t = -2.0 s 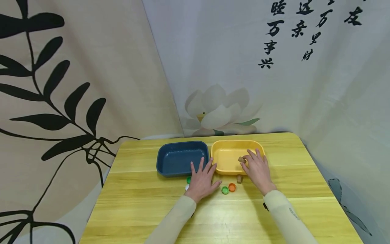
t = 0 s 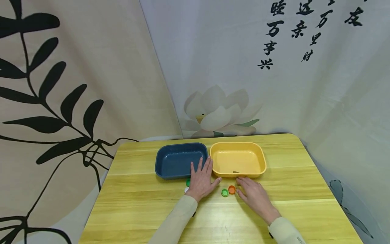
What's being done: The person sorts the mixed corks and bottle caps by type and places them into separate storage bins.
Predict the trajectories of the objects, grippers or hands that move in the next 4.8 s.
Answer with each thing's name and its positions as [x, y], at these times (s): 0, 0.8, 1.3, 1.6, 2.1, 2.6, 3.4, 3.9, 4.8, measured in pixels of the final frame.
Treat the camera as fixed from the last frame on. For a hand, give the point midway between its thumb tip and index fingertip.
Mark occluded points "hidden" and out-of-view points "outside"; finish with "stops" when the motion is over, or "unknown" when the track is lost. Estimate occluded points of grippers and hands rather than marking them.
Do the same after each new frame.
brown cork: [238, 182] [237, 186] [237, 189] [239, 189] [239, 176] [237, 162] [233, 160] [229, 166] [229, 166]
right hand: [233, 185] [233, 186] [233, 190] [235, 188] [236, 177] [234, 163] [229, 162] [233, 159] [256, 161]

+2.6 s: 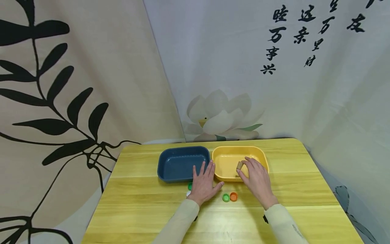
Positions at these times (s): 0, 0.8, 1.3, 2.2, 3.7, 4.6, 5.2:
brown cork: [239, 165] [236, 164] [231, 170] stops
brown cork: hidden hidden hidden hidden [194, 200] [195, 201] [202, 197]
right hand: [236, 167] [232, 165] [235, 162] [258, 166] unknown

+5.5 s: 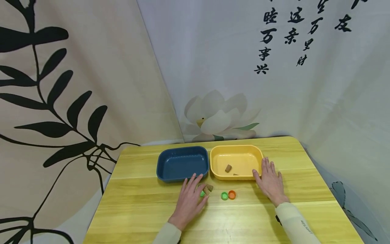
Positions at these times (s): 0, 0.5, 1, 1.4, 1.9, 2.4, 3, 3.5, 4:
brown cork: [206, 191] [218, 172] [220, 166] [220, 168] [220, 172] stops
left hand: [204, 189] [215, 172] [217, 165] [215, 163] unknown

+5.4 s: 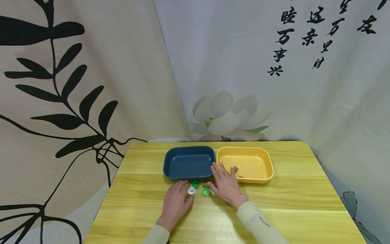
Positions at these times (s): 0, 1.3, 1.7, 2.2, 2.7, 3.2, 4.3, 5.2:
white bottle cap: [191, 190] [190, 165] [192, 171] stops
orange bottle cap: [237, 197] [237, 197] [237, 197] [237, 197] [237, 197] [237, 197] [237, 197] [228, 185]
left hand: [189, 189] [187, 165] [184, 160] [169, 165] stops
right hand: [206, 175] [206, 175] [207, 175] [207, 175] [223, 173] [237, 184] [232, 197] [224, 185]

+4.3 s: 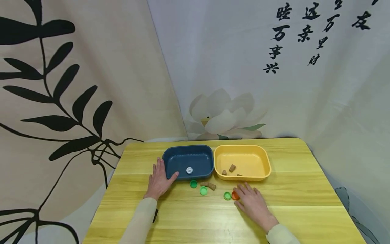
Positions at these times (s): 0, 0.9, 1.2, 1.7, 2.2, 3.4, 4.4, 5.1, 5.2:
orange bottle cap: [235, 195] [226, 184] [212, 172] [199, 168] hidden [199, 173] stops
lime green bottle cap: [227, 196] [227, 196] [227, 196] [227, 196] [227, 196] [227, 196] [228, 196] [216, 180] [214, 177]
right hand: [230, 196] [222, 183] [209, 174] [195, 168] [196, 168] [219, 192] [222, 196] [211, 180] [209, 177]

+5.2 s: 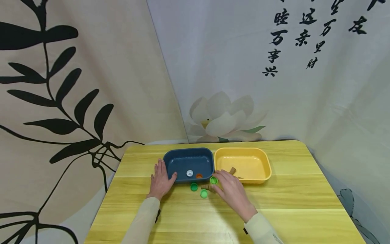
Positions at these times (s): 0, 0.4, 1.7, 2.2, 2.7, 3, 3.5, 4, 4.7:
lime green bottle cap: [214, 180] [209, 174] [202, 169] [207, 170] stops
right hand: [209, 180] [203, 174] [197, 169] [203, 168] [206, 177] stops

